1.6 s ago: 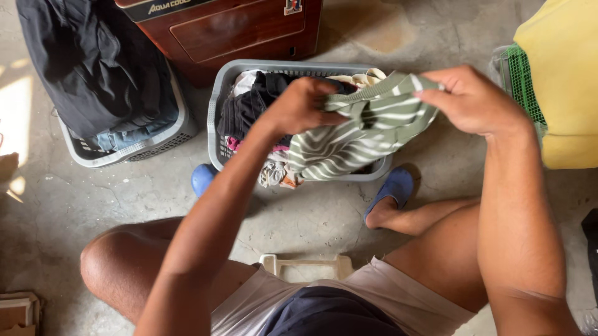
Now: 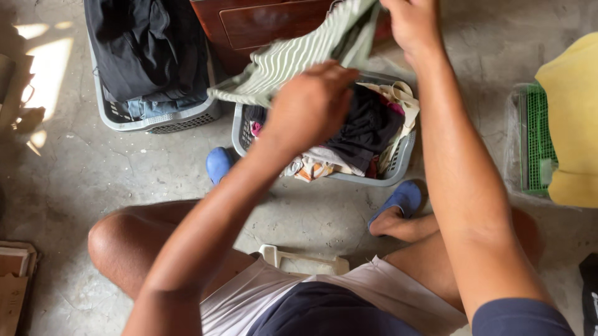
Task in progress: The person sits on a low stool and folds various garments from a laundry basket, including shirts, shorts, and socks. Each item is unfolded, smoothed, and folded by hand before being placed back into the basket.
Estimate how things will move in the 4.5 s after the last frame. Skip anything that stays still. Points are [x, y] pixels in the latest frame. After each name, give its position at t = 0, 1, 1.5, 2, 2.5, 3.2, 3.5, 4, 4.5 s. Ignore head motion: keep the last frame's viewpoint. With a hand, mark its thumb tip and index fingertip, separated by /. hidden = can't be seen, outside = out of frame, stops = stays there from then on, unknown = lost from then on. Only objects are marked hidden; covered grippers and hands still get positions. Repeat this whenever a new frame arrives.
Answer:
green and white striped shirt: [299, 58] [336, 108] [350, 100] [365, 105] hidden hidden hidden [380, 125] [338, 112]
white polo shirt with navy collar: [276, 79] [276, 79] [276, 79] [281, 85] [304, 90] [309, 110] [248, 95] [195, 63] [259, 84]
black garment with ribbed band: [364, 123] [276, 108] [322, 91] [354, 115] [371, 142] [387, 139] [404, 138] [362, 101] [318, 148]
gray and white pinstriped garment: hidden hidden [300, 91] [325, 100] [342, 103] [366, 108] [366, 107] [337, 94] hidden
left hand: [342, 95]/[350, 76] [272, 117]/[260, 127] [308, 115]/[305, 109] [290, 106]/[274, 100] [360, 113]/[348, 101] [307, 121]/[301, 119] [228, 90]/[234, 87] [132, 16]/[146, 2] outside

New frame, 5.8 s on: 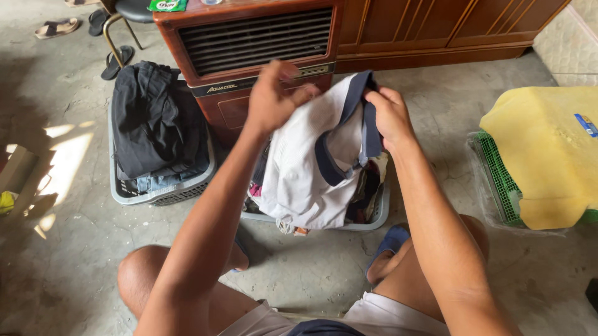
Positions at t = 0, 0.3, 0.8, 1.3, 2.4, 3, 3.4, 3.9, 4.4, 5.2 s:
white polo shirt with navy collar: [313, 159] [325, 180] [316, 201] [308, 179] [336, 161] [328, 190] [327, 138] [327, 174] [379, 177] [370, 180]
gray Manchester United T-shirt: [286, 152] [286, 152] [286, 152] [286, 152] [286, 152] [286, 152] [286, 152] [286, 152] [286, 152] [280, 123]
black garment with ribbed band: [300, 188] [300, 188] [300, 188] [300, 188] [300, 188] [300, 188] [300, 188] [298, 155] [296, 134] [340, 140]
gray and white pinstriped garment: hidden hidden hidden hidden hidden hidden hidden hidden [312, 177] [334, 180]
left hand: [308, 98]/[291, 82] [308, 136]/[309, 140] [281, 177]/[295, 186] [266, 145]/[265, 133] [174, 141]/[193, 141] [237, 136]/[238, 142] [246, 143]/[244, 151] [269, 175]/[262, 174] [287, 159]/[288, 159] [270, 101]/[271, 100]
right hand: [361, 94]/[357, 96] [338, 122]/[338, 119] [351, 168]/[341, 170] [353, 140]/[351, 139] [473, 136]/[452, 131] [399, 143]/[406, 143] [387, 164]/[393, 164] [295, 168]/[310, 169] [317, 168]/[317, 172] [351, 178]/[352, 176]

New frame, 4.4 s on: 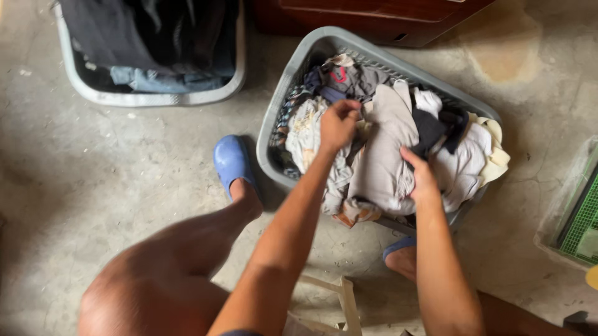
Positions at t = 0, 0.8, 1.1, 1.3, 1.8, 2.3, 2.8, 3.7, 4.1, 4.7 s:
white polo shirt with navy collar: [462, 163] [451, 165] [446, 166] [387, 157] stops
gray Manchester United T-shirt: [353, 81] [400, 77] [516, 73] [475, 158] [488, 292] [501, 267] [447, 301] [481, 320] [407, 250] outside
black garment with ribbed band: [427, 131] [487, 172] [452, 163] hidden hidden hidden hidden hidden hidden hidden
gray and white pinstriped garment: [385, 149] [413, 165] [386, 164] hidden hidden hidden hidden hidden hidden hidden
left hand: [360, 108]/[361, 106] [406, 18]/[406, 14] outside unknown
right hand: [400, 144]/[393, 142] [441, 179]/[440, 168] [407, 161]/[424, 139] [442, 164]/[507, 99] outside outside outside [417, 265]/[417, 242] [479, 256]/[486, 230] outside

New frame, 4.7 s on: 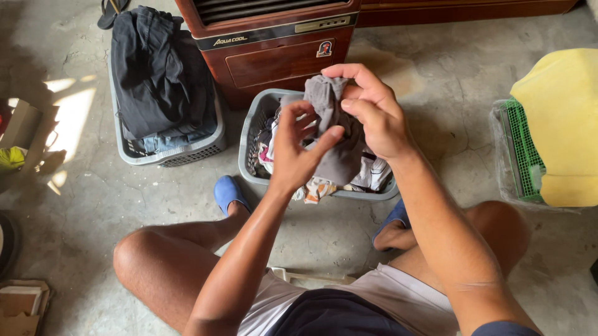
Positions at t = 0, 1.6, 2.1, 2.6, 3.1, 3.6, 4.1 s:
gray Manchester United T-shirt: [334, 129] [338, 159] [329, 141] [363, 134] [368, 197] [342, 241] [366, 82]
left hand: [331, 132]/[313, 117] [305, 121]/[322, 137] [316, 152]/[313, 125] [256, 141]/[244, 132] [203, 204]/[206, 195] [279, 225]/[278, 233] unknown
right hand: [347, 105]/[328, 77] [400, 75]/[393, 76] [376, 151]/[362, 124] [519, 66]/[517, 59] [508, 128]/[501, 129] [416, 221]/[407, 217] [440, 87]/[449, 93]

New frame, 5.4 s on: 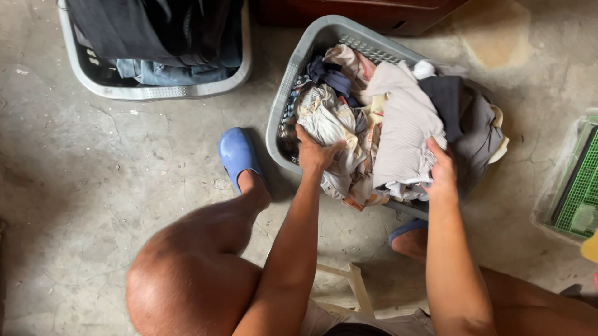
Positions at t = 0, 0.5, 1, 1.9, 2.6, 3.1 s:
white polo shirt with navy collar: hidden hidden hidden hidden [401, 146] [423, 128]
gray Manchester United T-shirt: [475, 135] hidden hidden [455, 147] stops
navy blue T-shirt: [329, 77] hidden hidden hidden hidden [346, 129]
black garment with ribbed band: [443, 103] [502, 127] [471, 102] [409, 88] [375, 77] [407, 72]
gray and white pinstriped garment: [404, 131] [444, 139] [429, 129] [395, 135] [365, 101] [386, 95]
gray floral print garment: [329, 126] [328, 91] [344, 100] stops
cream garment with orange print: [363, 182] [363, 182] [367, 169] [356, 70] stops
left hand: [338, 142]/[295, 125] [310, 105]/[302, 89] [358, 172]/[340, 156] [341, 133]/[340, 134] [376, 115]/[344, 105] [429, 148]/[393, 103]
right hand: [430, 136]/[425, 130] [482, 163]/[470, 153] [460, 139]/[462, 132] [407, 119]/[423, 112] [323, 168]/[321, 165] [332, 169]/[329, 155]

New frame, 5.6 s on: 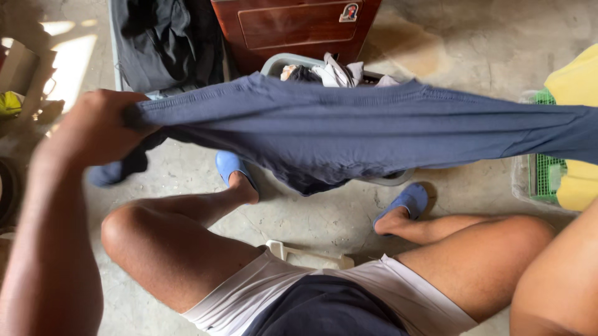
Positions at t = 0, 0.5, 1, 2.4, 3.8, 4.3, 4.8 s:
navy blue T-shirt: [336, 131] [353, 224] [429, 53] [345, 78] [356, 86] stops
gray floral print garment: hidden hidden hidden hidden [276, 77] [288, 79] [288, 79]
light blue patterned cloth: hidden hidden hidden hidden [275, 98] [293, 107] [303, 114]
small black garment: hidden hidden hidden hidden hidden [275, 113] [287, 119]
left hand: [148, 118]/[148, 95] [247, 176]/[248, 186] [269, 23]/[260, 33] [271, 104]/[285, 111] [327, 125]/[315, 117] [277, 113]/[277, 123] [278, 123]/[282, 128]

